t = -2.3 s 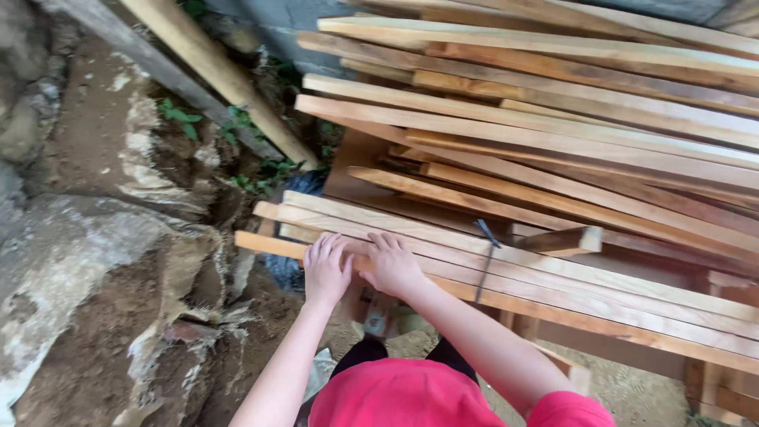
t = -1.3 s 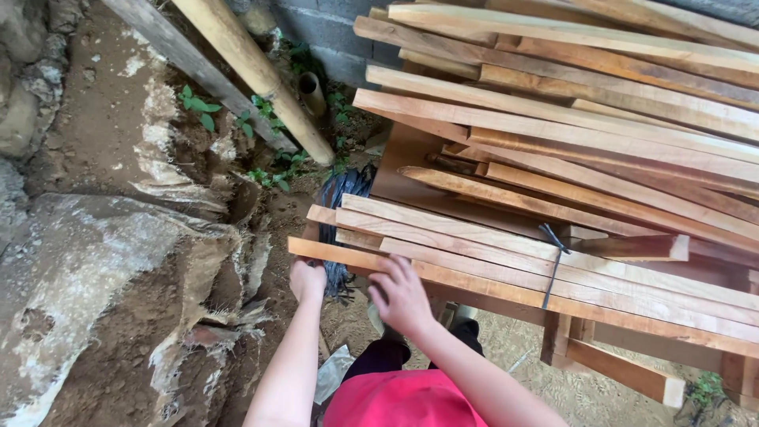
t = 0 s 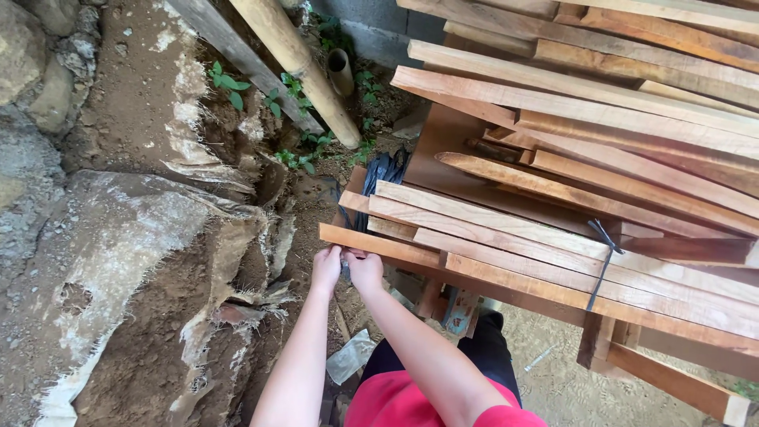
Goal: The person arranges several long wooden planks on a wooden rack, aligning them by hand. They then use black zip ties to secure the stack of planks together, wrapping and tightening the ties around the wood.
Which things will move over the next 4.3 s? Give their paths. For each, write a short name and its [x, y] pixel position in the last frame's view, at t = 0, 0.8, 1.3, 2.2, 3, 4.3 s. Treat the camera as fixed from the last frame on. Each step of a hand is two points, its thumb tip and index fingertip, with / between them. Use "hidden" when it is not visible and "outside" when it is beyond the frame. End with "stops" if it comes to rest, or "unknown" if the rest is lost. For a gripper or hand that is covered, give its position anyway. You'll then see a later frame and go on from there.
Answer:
black tie strap: hidden [359, 285] [443, 289] [747, 332] outside outside
left hand: [339, 245]/[349, 251] [344, 256]/[344, 241] [355, 248]/[345, 249] [718, 302]/[690, 282] outside [750, 390]/outside
right hand: [343, 255]/[349, 250] [366, 296]/[361, 299] [457, 297]/[451, 303] outside/[758, 361] outside outside

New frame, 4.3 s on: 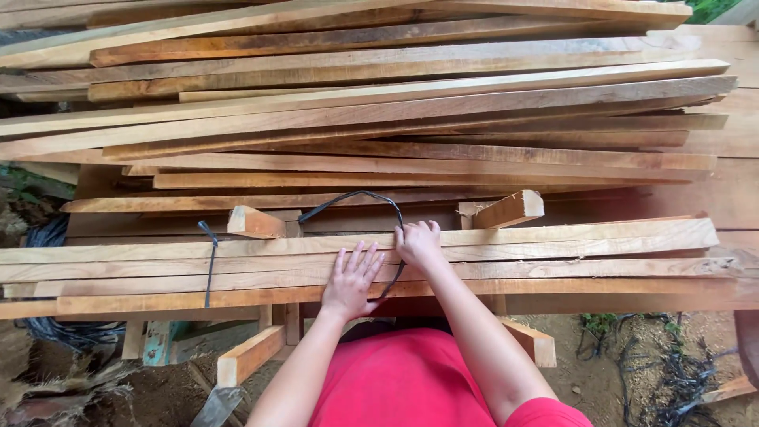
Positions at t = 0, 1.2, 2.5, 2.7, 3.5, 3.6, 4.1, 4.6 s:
black tie strap: [391, 204] [387, 238] [371, 332] [388, 313] [389, 231] [398, 232] [413, 223] [418, 222]
left hand: [383, 301]/[383, 255] [402, 269]/[406, 265] [344, 239]/[344, 228] [362, 246]/[362, 236] [406, 243]/[387, 247] [397, 239]/[391, 251] [422, 181]/[427, 193] [420, 222]/[426, 238]
right hand: [398, 229]/[401, 238] [391, 245]/[384, 240] [396, 334]/[395, 338] [400, 314]/[397, 310] [417, 291]/[412, 290] [416, 293]/[412, 293] [408, 312]/[408, 315] [429, 311]/[429, 321]

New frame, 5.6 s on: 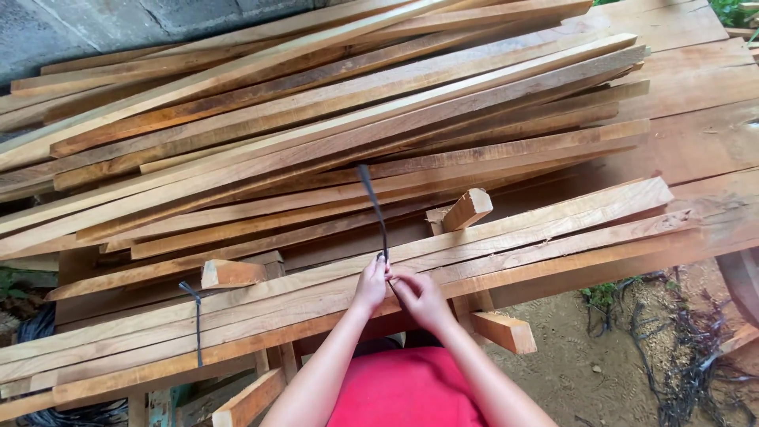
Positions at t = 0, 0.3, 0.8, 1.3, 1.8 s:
black tie strap: [384, 243] [392, 246] [387, 214] [378, 232] [385, 230]
left hand: [382, 258]/[390, 273] [386, 225]/[397, 237] [382, 227]/[389, 229] [382, 264]/[387, 259] [387, 252]/[387, 252]
right hand: [395, 287]/[392, 278] [389, 291]/[390, 306] [378, 257]/[375, 253] [382, 253]/[377, 253] [393, 255]/[389, 248]

